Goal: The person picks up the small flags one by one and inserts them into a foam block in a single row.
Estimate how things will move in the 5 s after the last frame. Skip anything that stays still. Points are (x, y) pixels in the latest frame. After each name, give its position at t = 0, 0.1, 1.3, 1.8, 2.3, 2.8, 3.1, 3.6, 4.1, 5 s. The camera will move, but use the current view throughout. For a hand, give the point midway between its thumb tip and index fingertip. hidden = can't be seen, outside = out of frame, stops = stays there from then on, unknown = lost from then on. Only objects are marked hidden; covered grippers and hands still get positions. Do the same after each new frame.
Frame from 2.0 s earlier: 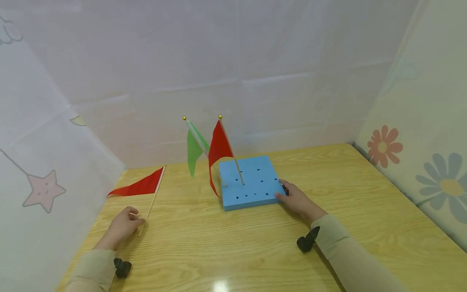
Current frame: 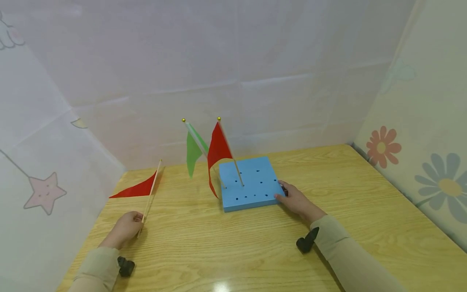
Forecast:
small red triangular flag: hidden (147, 187) (144, 164) (143, 162) (144, 160) (149, 157) (149, 156) (151, 156) (158, 151) (178, 145)

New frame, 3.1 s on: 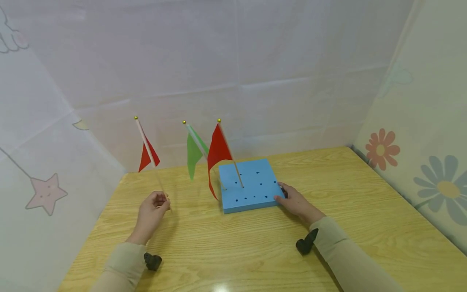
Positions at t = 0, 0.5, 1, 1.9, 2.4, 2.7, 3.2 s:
small red triangular flag: (150, 157) (152, 157) (159, 153) (179, 146) (188, 143) (185, 147) hidden
left hand: (172, 200) (180, 200) (191, 196) (212, 190) (217, 184) (219, 187) unknown

